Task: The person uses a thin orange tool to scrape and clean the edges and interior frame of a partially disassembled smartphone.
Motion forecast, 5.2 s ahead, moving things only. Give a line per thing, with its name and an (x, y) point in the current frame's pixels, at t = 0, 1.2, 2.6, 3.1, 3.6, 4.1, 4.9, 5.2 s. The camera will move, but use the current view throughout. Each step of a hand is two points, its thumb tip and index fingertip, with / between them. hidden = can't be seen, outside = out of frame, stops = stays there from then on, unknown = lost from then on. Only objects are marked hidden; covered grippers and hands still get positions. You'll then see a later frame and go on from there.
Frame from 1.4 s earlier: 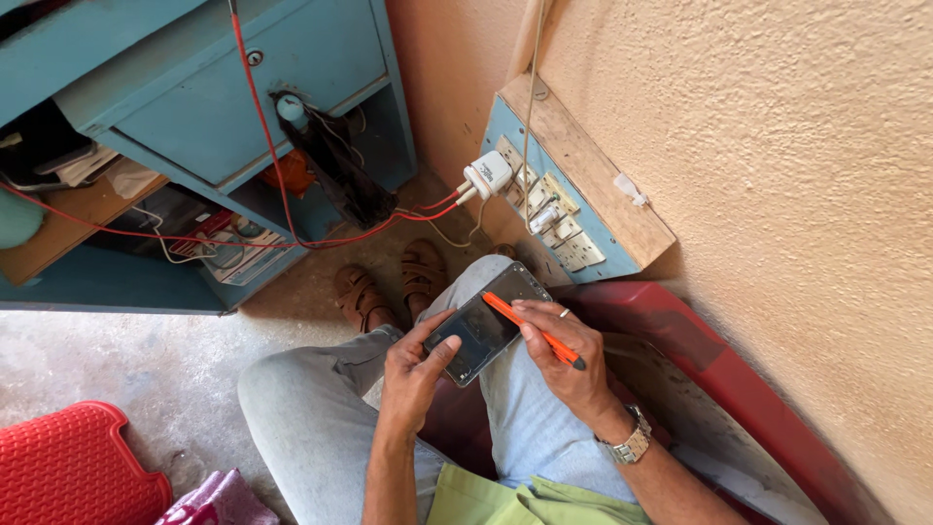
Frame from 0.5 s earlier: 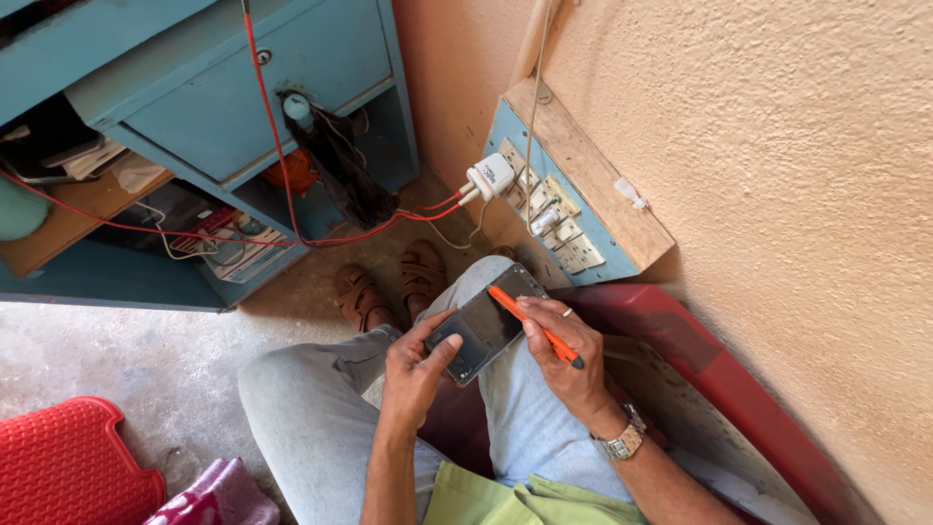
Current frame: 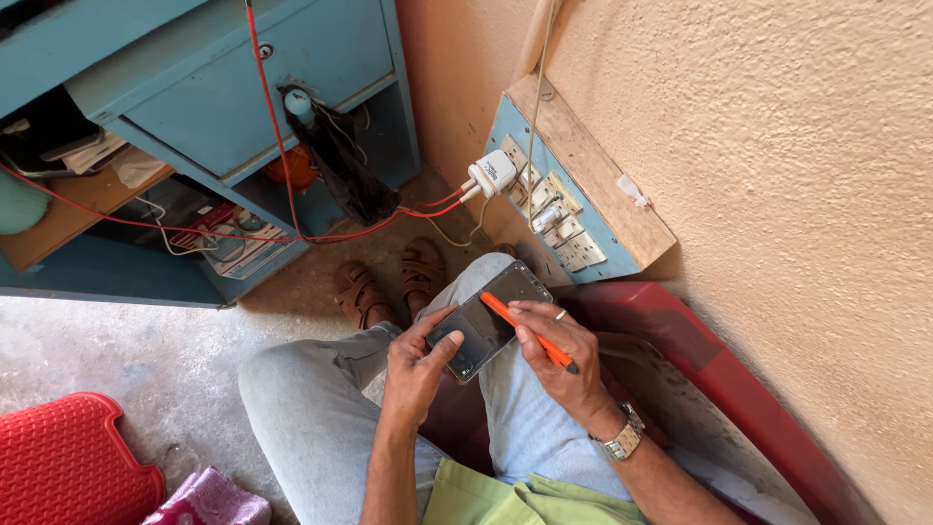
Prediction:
black disassembled smartphone: (488, 322) (486, 318) (504, 341) (512, 336) (516, 327) stops
orange utility knife: (529, 332) (508, 350) (560, 307) (535, 323) (534, 332) (528, 338) stops
left hand: (458, 335)/(457, 309) (458, 336)/(452, 306) (473, 316)/(473, 318) (491, 320)/(484, 316) (501, 328)/(485, 313) (494, 323)/(493, 306) stops
right hand: (521, 330)/(515, 311) (496, 347)/(490, 329) (552, 302)/(549, 278) (531, 321)/(525, 297) (530, 327)/(524, 303) (524, 337)/(517, 312) stops

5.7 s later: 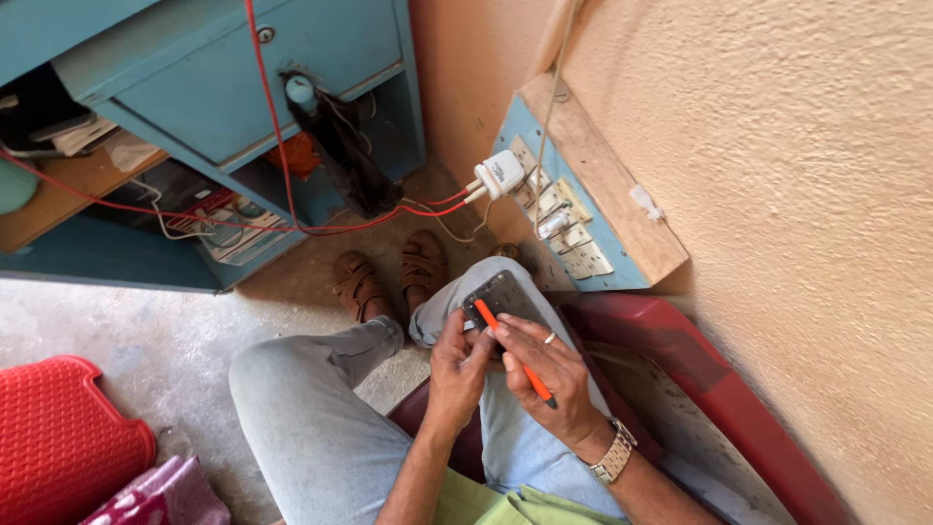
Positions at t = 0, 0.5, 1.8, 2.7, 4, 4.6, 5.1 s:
orange utility knife: (516, 353) (522, 350) (556, 325) (532, 344) (528, 345) (526, 344) (534, 341)
right hand: (510, 355)/(500, 328) (521, 348)/(511, 321) (567, 329)/(544, 304) (507, 327)/(499, 308) (505, 325)/(500, 304) (500, 327)/(494, 308) (514, 318)/(508, 300)

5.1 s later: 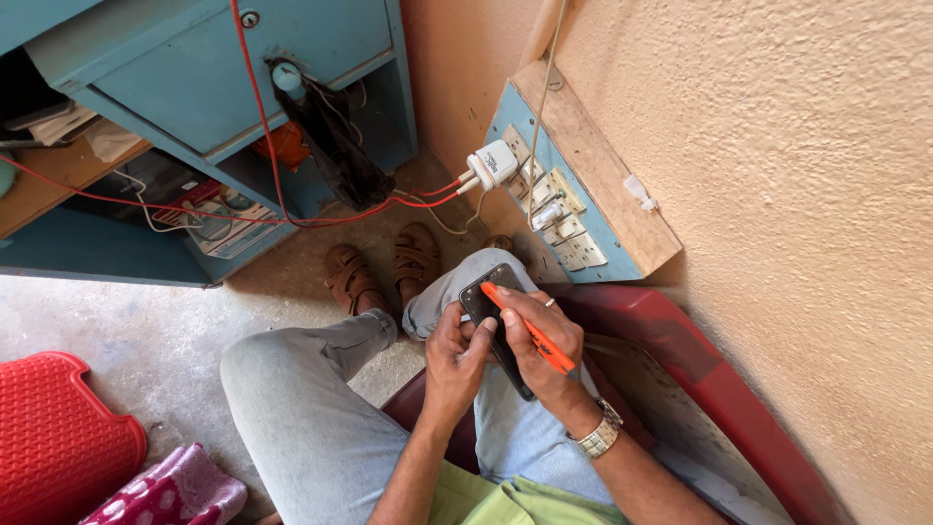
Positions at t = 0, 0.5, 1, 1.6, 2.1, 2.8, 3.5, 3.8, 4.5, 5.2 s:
orange utility knife: (531, 331) (548, 323) (531, 334) (524, 336) (523, 337) (523, 340) (518, 339) (524, 336) stops
right hand: (511, 309)/(505, 290) (528, 305)/(517, 282) (521, 324)/(507, 299) (520, 331)/(504, 305) (510, 331)/(504, 306) (508, 332)/(504, 307) (504, 334)/(494, 311) (515, 327)/(505, 306) stops

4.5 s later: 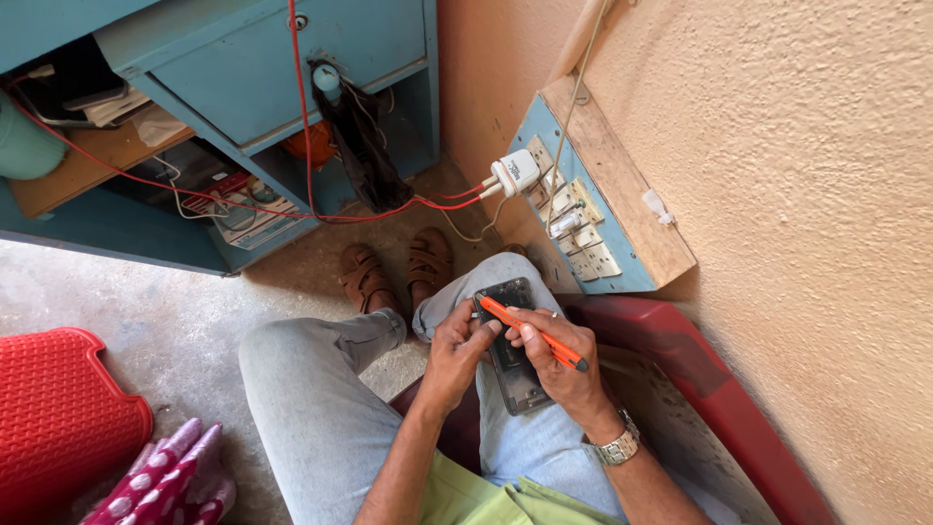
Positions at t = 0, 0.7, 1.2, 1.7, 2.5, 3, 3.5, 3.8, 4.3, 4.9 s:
orange utility knife: (534, 334) (535, 332) (539, 329) (536, 332) (538, 336) (541, 335) (568, 329) (554, 333) (536, 338) (531, 340)
right hand: (524, 326)/(512, 310) (526, 324)/(516, 308) (532, 321)/(520, 301) (529, 323)/(521, 303) (527, 326)/(526, 302) (530, 324)/(527, 302) (562, 320)/(554, 298) (550, 325)/(537, 300) (520, 325)/(515, 304) (513, 326)/(512, 305)

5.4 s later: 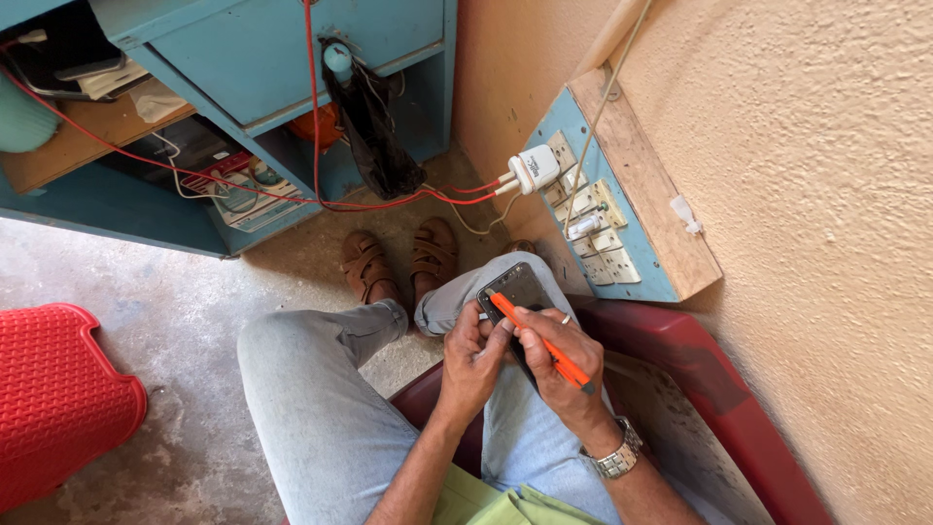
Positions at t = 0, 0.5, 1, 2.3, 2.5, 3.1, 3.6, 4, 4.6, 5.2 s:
left hand: (508, 320)/(507, 313) (509, 320)/(507, 310) (507, 320)/(507, 306) (508, 318)/(507, 303) (505, 319)/(506, 303) (508, 318)/(507, 301) (507, 317)/(507, 303) (505, 318)/(505, 300) (506, 318)/(507, 306) (483, 297)/(470, 283)
right hand: (524, 329)/(521, 308) (528, 326)/(525, 303) (519, 329)/(514, 306) (524, 323)/(520, 298) (516, 325)/(513, 302) (521, 323)/(519, 298) (517, 323)/(514, 300) (518, 326)/(515, 300) (512, 327)/(508, 303) (530, 320)/(530, 289)

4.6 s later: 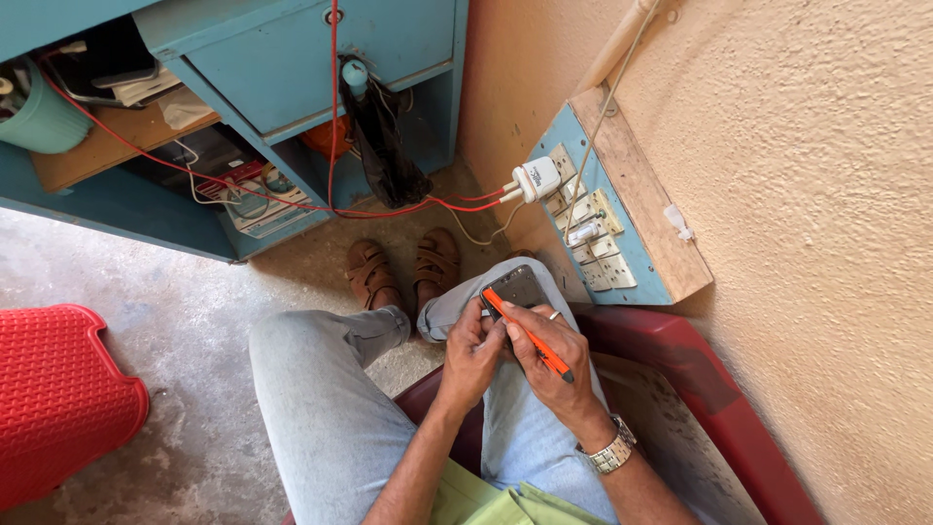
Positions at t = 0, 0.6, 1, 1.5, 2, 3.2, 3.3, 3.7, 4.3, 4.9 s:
orange utility knife: (528, 334) (545, 325) (544, 324) (543, 326) (542, 325) (539, 325) (539, 329) (534, 340) (528, 340) (525, 342)
left hand: (506, 318)/(507, 308) (484, 296)/(472, 283) (481, 290)/(471, 298) (465, 287)/(454, 286) (483, 286)/(476, 286) (496, 318)/(485, 296) (499, 316)/(493, 293) stops
right hand: (512, 325)/(508, 302) (529, 318)/(530, 290) (531, 322)/(532, 286) (544, 323)/(532, 287) (543, 320)/(530, 290) (533, 320)/(525, 294) (533, 324)/(524, 299) (524, 330)/(519, 306) (518, 331)/(513, 306) (513, 335)/(508, 309)

